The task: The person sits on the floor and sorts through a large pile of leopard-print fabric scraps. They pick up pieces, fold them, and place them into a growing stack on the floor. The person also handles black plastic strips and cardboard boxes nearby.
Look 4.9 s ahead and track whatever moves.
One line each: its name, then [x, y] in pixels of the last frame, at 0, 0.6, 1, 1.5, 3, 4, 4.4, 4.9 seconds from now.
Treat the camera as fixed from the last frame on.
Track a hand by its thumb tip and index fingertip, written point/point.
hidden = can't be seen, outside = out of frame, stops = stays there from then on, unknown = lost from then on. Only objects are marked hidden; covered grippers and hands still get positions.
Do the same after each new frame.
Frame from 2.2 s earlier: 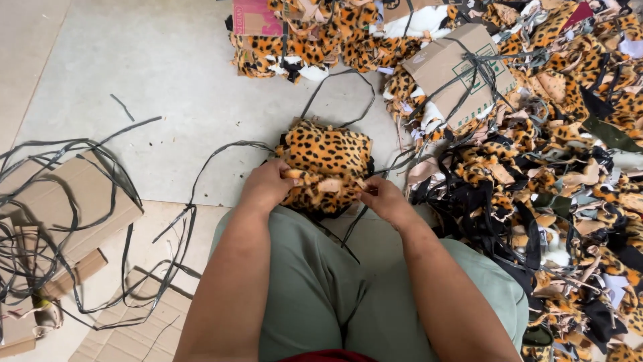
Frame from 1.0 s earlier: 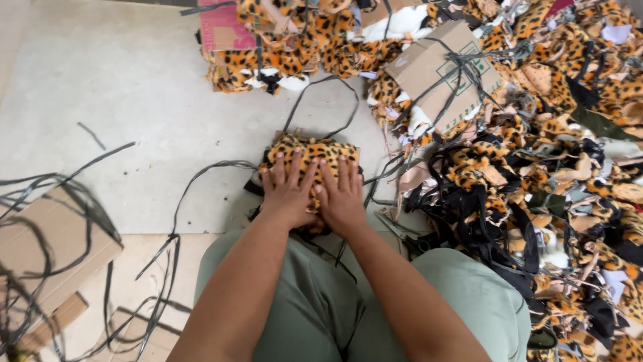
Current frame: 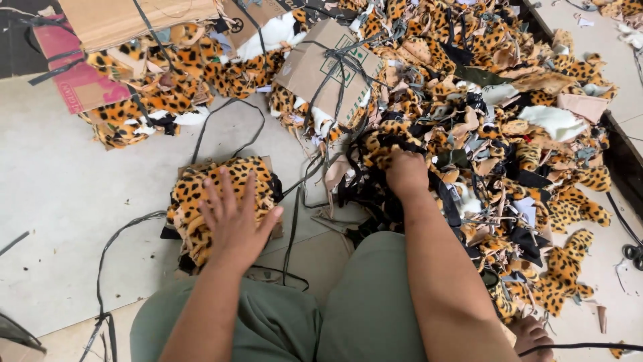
long leopard-print scrap: [390, 147] [458, 125] [438, 157] [426, 174] [369, 165] [343, 164] [369, 166] [320, 175]
black fabric strip: hidden hidden hidden hidden [399, 178] [472, 166] [434, 168] [434, 168]
left hand: [281, 208]/[252, 175] [381, 198]/[382, 175] [420, 166]/[407, 143] [420, 190]/[410, 174] [322, 152]/[338, 152] [281, 163]/[294, 159] [312, 146]/[330, 142] [251, 149]/[266, 142]
right hand: [383, 167]/[390, 150] [464, 131]/[460, 127] [429, 151]/[422, 126] [424, 156]/[411, 146] [427, 166]/[414, 154] [530, 164]/[528, 166] [391, 171]/[389, 160] [457, 162]/[477, 135]

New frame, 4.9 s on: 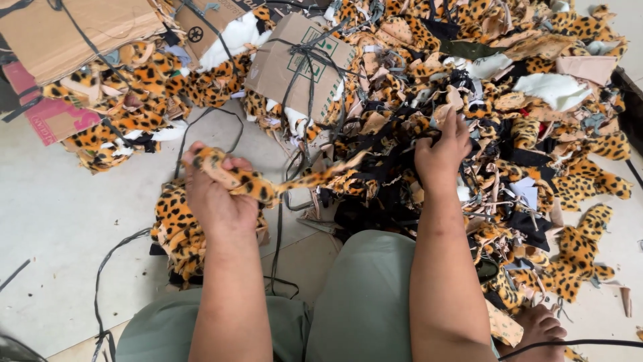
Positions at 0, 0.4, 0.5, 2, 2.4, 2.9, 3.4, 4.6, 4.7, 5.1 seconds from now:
long leopard-print scrap: [241, 179] [257, 168] [194, 173] [165, 178] [169, 176] [176, 176] [182, 178] [191, 183] stops
small leopard-print scrap: hidden hidden hidden hidden hidden hidden hidden [291, 166] [291, 166] [312, 166]
left hand: [186, 155]/[200, 147] [201, 130]/[231, 121] [127, 147]/[162, 134] [111, 195]/[127, 195] [145, 195]/[144, 192] [144, 194]/[147, 194] [135, 212]/[145, 195] [192, 193]/[161, 183] [189, 189]/[161, 172] [275, 191]/[277, 168]
right hand: [425, 141]/[445, 109] [295, 201]/[277, 175] [300, 174]/[285, 168] [211, 166]/[211, 159] [208, 171]/[210, 162] [209, 154]/[203, 151] [222, 177]/[219, 167] [198, 224]/[183, 195] [230, 211]/[213, 185] [326, 163]/[323, 161]

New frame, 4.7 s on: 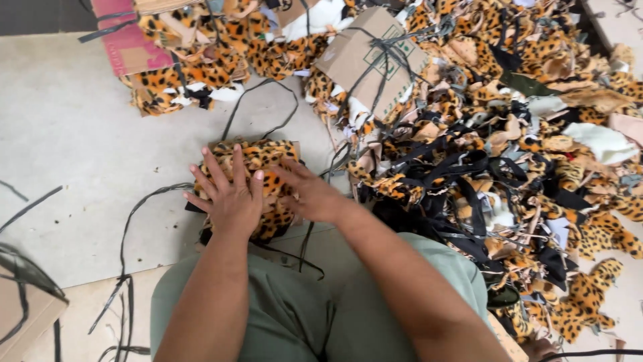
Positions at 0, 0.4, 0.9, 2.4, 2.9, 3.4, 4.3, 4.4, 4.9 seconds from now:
small leopard-print scrap: [364, 173] [381, 175] [456, 157] [237, 201] [233, 207] [243, 201] hidden hidden hidden
left hand: [259, 173]/[233, 149] [350, 192]/[356, 170] [430, 203]/[422, 172] [199, 197]/[204, 203] [190, 203]/[197, 194] [236, 205]/[228, 185] [262, 207]/[254, 165] [285, 196]/[280, 157] [530, 218]/[545, 198]
right hand: [288, 202]/[276, 173] [393, 175]/[390, 172] [461, 164]/[457, 160] [264, 198]/[266, 198] [264, 231]/[261, 211] [260, 216]/[254, 202] [322, 200]/[318, 163] [374, 191]/[374, 155] [504, 200]/[518, 190]

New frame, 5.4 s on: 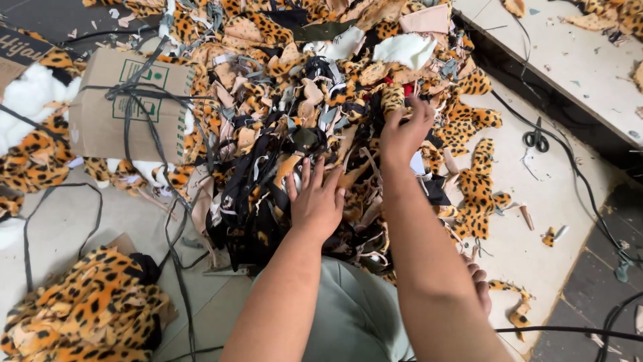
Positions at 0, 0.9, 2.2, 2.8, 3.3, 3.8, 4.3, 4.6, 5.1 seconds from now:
wide leopard-print scrap with tan backing: [393, 100] [279, 199] [315, 208] outside [13, 350] [77, 274] hidden hidden hidden
thin leopard-print scrap with tan backing: hidden hidden [320, 129] [52, 309] outside hidden hidden hidden hidden
left hand: [342, 187]/[338, 169] [252, 203]/[258, 177] [288, 216]/[297, 199] outside outside outside outside outside [18, 343]/[5, 333]
right hand: [399, 114]/[408, 100] [322, 188]/[300, 183] [322, 142]/[312, 117] [73, 311]/[68, 295] outside outside outside/[25, 360] outside outside/[34, 339]

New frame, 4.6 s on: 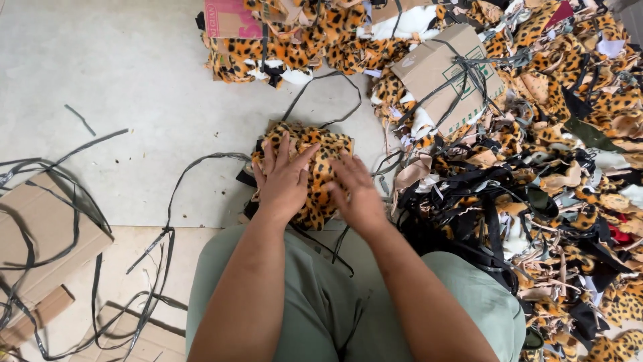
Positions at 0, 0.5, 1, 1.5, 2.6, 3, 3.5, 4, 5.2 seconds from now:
small tan-backed leopard-print scrap: hidden hidden hidden hidden [550, 176] [506, 207] [462, 222] hidden [291, 171]
small leopard-print scrap: hidden hidden hidden hidden hidden [529, 172] [496, 173] [342, 193] [341, 148]
left hand: [302, 166]/[314, 144] [310, 165]/[296, 150] [356, 176]/[350, 145] [513, 227]/[524, 211] [545, 176]/[534, 169] [500, 210]/[507, 192] [442, 226]/[464, 221] [334, 207]/[337, 208] [290, 171]/[285, 160]
right hand: [332, 182]/[331, 161] [306, 201]/[310, 170] [405, 209]/[404, 184] [524, 243]/[526, 239] [560, 200]/[559, 187] [531, 183]/[532, 185] [511, 181]/[507, 181] [362, 204]/[355, 201] [337, 157]/[335, 148]

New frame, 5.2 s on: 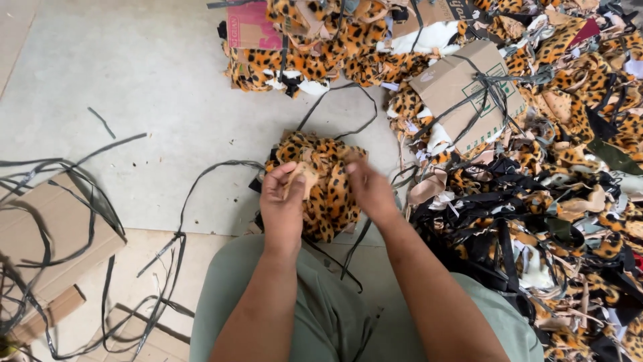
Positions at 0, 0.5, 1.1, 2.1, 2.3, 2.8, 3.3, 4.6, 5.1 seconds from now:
small tan-backed leopard-print scrap: [301, 178] [333, 199] [299, 184] hidden hidden hidden hidden hidden hidden
left hand: [300, 178]/[297, 166] [325, 198]/[328, 179] [275, 179]/[278, 164] [312, 169]/[317, 156] [320, 177]/[322, 157] [332, 181]/[319, 162] [481, 247]/[499, 229] outside outside/[642, 333]
right hand: [347, 166]/[346, 157] [347, 191]/[342, 188] [315, 198]/[316, 184] [337, 204]/[340, 177] [319, 212]/[323, 182] [313, 218]/[323, 183] [577, 292]/[591, 270] outside outside

